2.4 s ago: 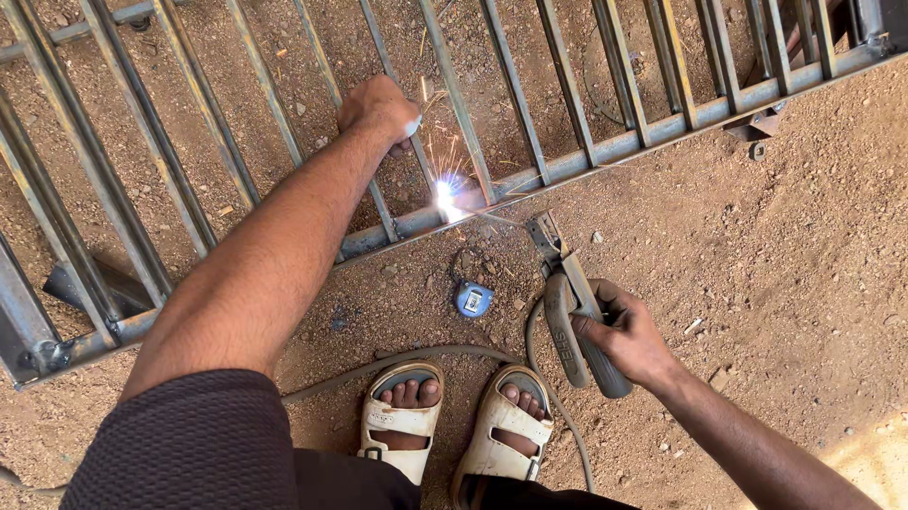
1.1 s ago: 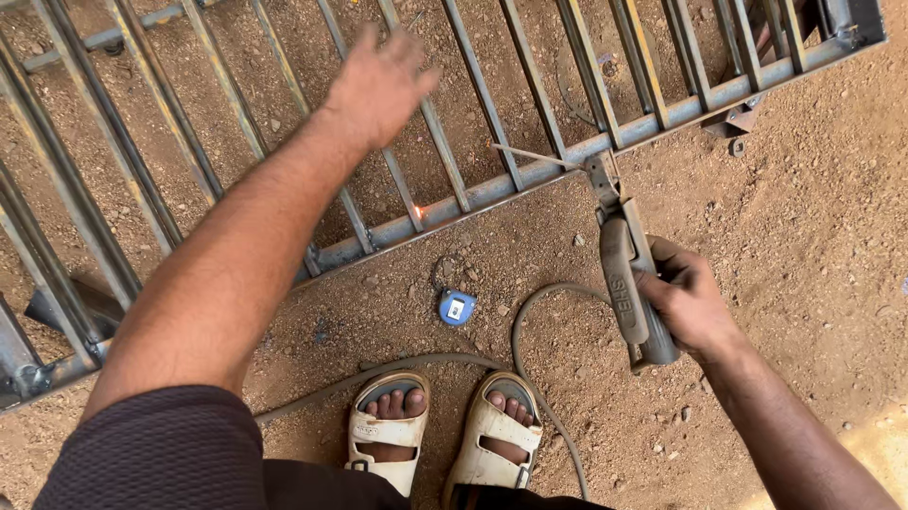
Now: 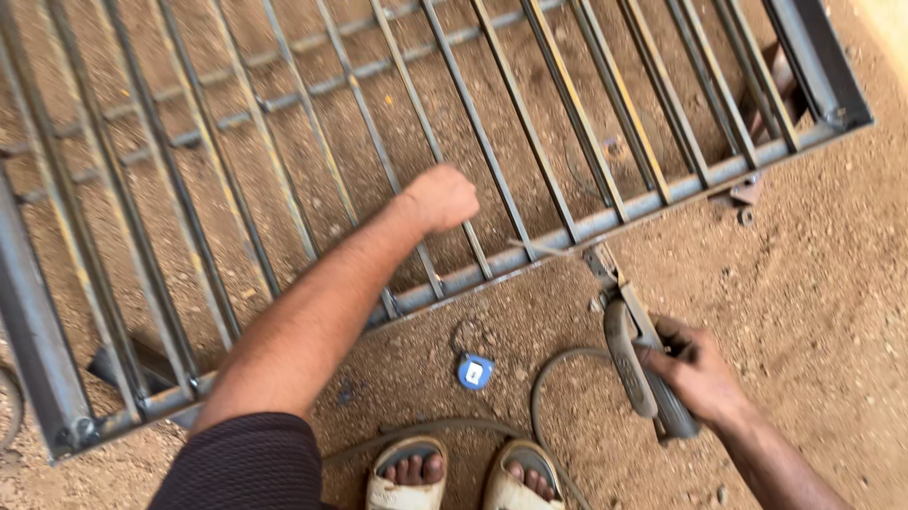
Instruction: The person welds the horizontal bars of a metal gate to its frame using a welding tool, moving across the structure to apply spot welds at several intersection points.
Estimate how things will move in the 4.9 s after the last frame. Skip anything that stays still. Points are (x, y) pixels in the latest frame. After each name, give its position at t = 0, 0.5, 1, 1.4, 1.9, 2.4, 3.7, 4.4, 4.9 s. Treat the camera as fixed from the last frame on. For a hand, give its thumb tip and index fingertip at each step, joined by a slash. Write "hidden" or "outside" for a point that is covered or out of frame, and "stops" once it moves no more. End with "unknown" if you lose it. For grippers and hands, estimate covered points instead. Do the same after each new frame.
welding electrode holder with rod: (637, 347) (649, 349) (649, 351) (648, 345) (653, 349) (640, 353) (633, 358) (620, 354) (618, 351)
left hand: (448, 208)/(437, 212) (461, 152)/(449, 169) (464, 156)/(451, 160) (463, 141)/(452, 152) (465, 145)/(450, 163) (438, 248)/(464, 233) (438, 205)/(425, 212) stops
right hand: (641, 353)/(636, 330) (650, 352)/(654, 323) (647, 354)/(655, 323) (646, 349)/(654, 318) (655, 359)/(658, 324) (644, 365)/(644, 333) (640, 378)/(638, 344) (625, 371)/(621, 340) (619, 366)/(618, 334)

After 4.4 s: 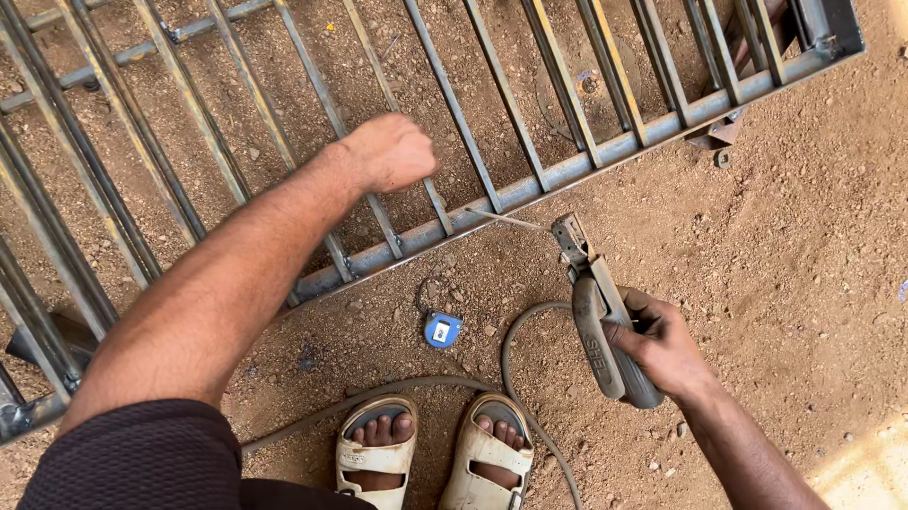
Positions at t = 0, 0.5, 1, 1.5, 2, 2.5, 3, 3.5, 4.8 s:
welding electrode holder with rod: (602, 316) (599, 314) (583, 315) (573, 312) (577, 315) (580, 314) (600, 361) (843, 260) (712, 242)
left hand: (407, 159)/(392, 168) (403, 161)/(392, 170) (400, 167)/(389, 170) (398, 169)/(395, 168) (393, 156)/(387, 155) (397, 156)/(378, 160) (407, 198)/(405, 202) (407, 231)/(405, 233) (416, 149)/(451, 121)
right hand: (605, 334)/(603, 302) (600, 330)/(600, 296) (584, 331)/(580, 300) (574, 325)/(573, 294) (578, 329)/(575, 297) (581, 327)/(578, 298) (602, 371)/(595, 336) (835, 299)/(869, 233) (716, 259)/(701, 230)

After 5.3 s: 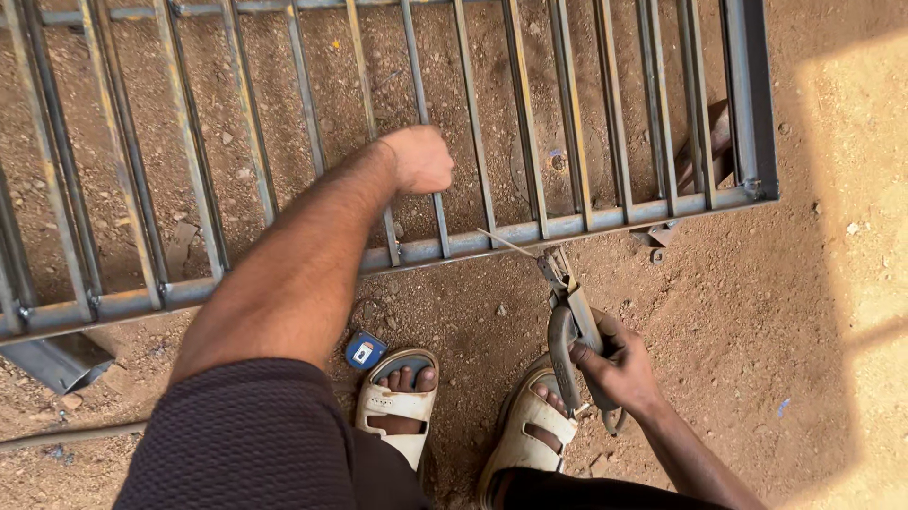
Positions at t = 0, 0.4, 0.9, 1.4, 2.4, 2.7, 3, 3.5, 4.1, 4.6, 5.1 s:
welding electrode holder with rod: (579, 333) (567, 337) (551, 341) (541, 337) (530, 336) (525, 335) (525, 337) (527, 338) (527, 335) (570, 325) (553, 325)
left hand: (406, 185)/(407, 177) (421, 184)/(415, 183) (409, 179)/(402, 178) (405, 179)/(400, 176) (396, 173)/(394, 171) (395, 170)/(391, 166) (398, 169)/(392, 167) (392, 172)/(394, 168) (392, 174)/(392, 169) (432, 179)/(441, 171) (432, 175)/(425, 172)
right hand: (573, 352)/(579, 314) (561, 358)/(568, 317) (546, 361)/(549, 327) (536, 356)/(541, 321) (527, 358)/(534, 321) (520, 356)/(527, 320) (520, 359)/(527, 318) (526, 360)/(529, 323) (527, 354)/(524, 324) (565, 342)/(570, 310) (548, 342)/(555, 307)

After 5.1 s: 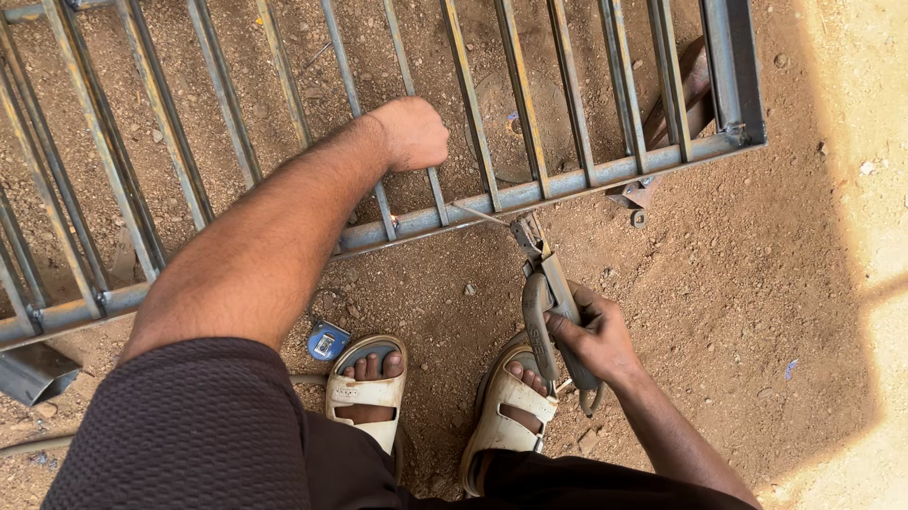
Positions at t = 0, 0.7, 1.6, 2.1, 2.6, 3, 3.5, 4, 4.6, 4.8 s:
welding electrode holder with rod: (553, 303) (542, 306) (541, 308) (540, 305) (589, 297) (574, 303) (559, 302) stops
left hand: (416, 154)/(409, 151) (410, 153)/(401, 148) (407, 151)/(397, 147) (390, 156)/(389, 144) (445, 155)/(458, 138) (439, 153)/(432, 151) (432, 152)/(424, 149) (431, 150)/(422, 149) stops
right hand: (549, 322)/(556, 284) (539, 324)/(543, 295) (538, 323)/(535, 299) (538, 324)/(540, 298) (583, 310)/(584, 283) (567, 320)/(571, 290) (552, 318)/(557, 287) (554, 319)/(552, 301) (562, 320)/(557, 301) (561, 319)/(557, 293)

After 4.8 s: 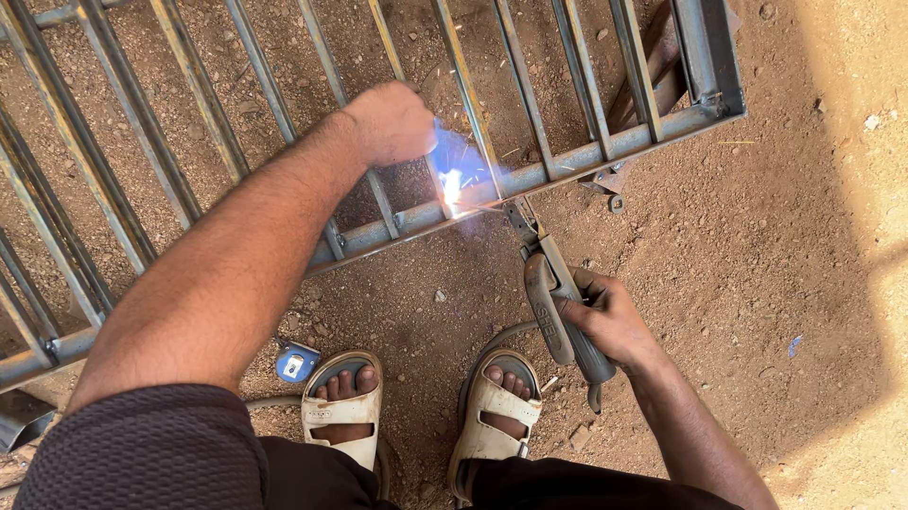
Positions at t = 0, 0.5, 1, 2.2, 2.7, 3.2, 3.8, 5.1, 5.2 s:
welding electrode holder with rod: (558, 292) (546, 282) (614, 248) (604, 286) (601, 288) (587, 285) (603, 283) stops
left hand: (405, 142)/(393, 140) (383, 132)/(382, 114) (419, 56)/(413, 49) (462, 123)/(450, 122) (445, 100)/(443, 104) (428, 81)/(420, 78) (450, 87)/(442, 82) (434, 51)/(454, 22) (457, 18)/outside
right hand: (557, 308)/(553, 280) (546, 298)/(542, 271) (611, 269)/(615, 233) (601, 305)/(615, 265) (599, 304)/(606, 267) (586, 301)/(596, 264) (599, 294)/(608, 263) (596, 298)/(612, 269) (597, 302)/(612, 270)

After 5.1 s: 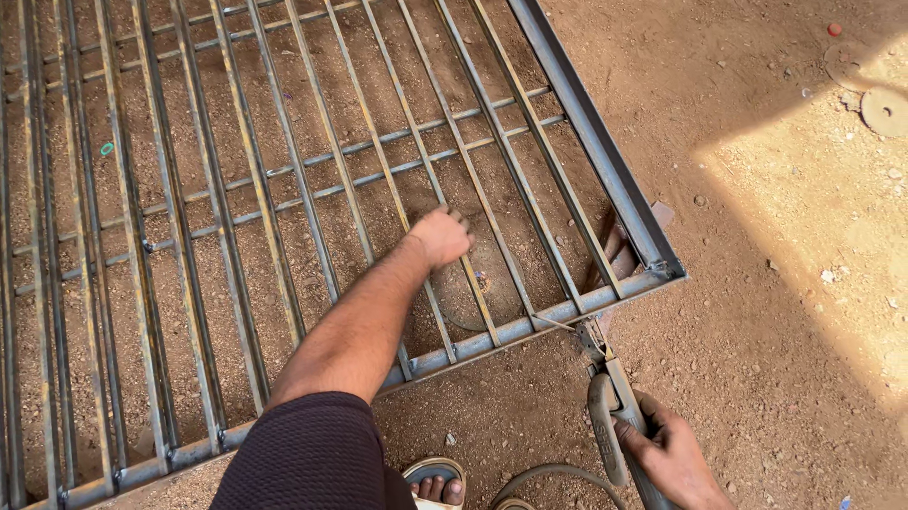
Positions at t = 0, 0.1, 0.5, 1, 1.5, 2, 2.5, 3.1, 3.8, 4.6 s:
welding electrode holder with rod: (619, 417) (618, 418) (613, 417) (623, 435) (621, 436) (620, 437) (618, 439) (626, 456) (614, 443) (587, 437)
left hand: (444, 257)/(455, 238) (456, 236)/(450, 213) (438, 159)/(414, 151) (406, 130)/(382, 133) (394, 131)/(392, 149) (392, 132)/(387, 143) (390, 133)/(385, 144) (396, 142)/(385, 157) (418, 324)/(446, 298) (440, 309)/(431, 308)
right hand: (616, 427)/(625, 399) (617, 430)/(625, 399) (614, 433)/(621, 403) (625, 454)/(632, 428) (609, 454)/(617, 434) unknown

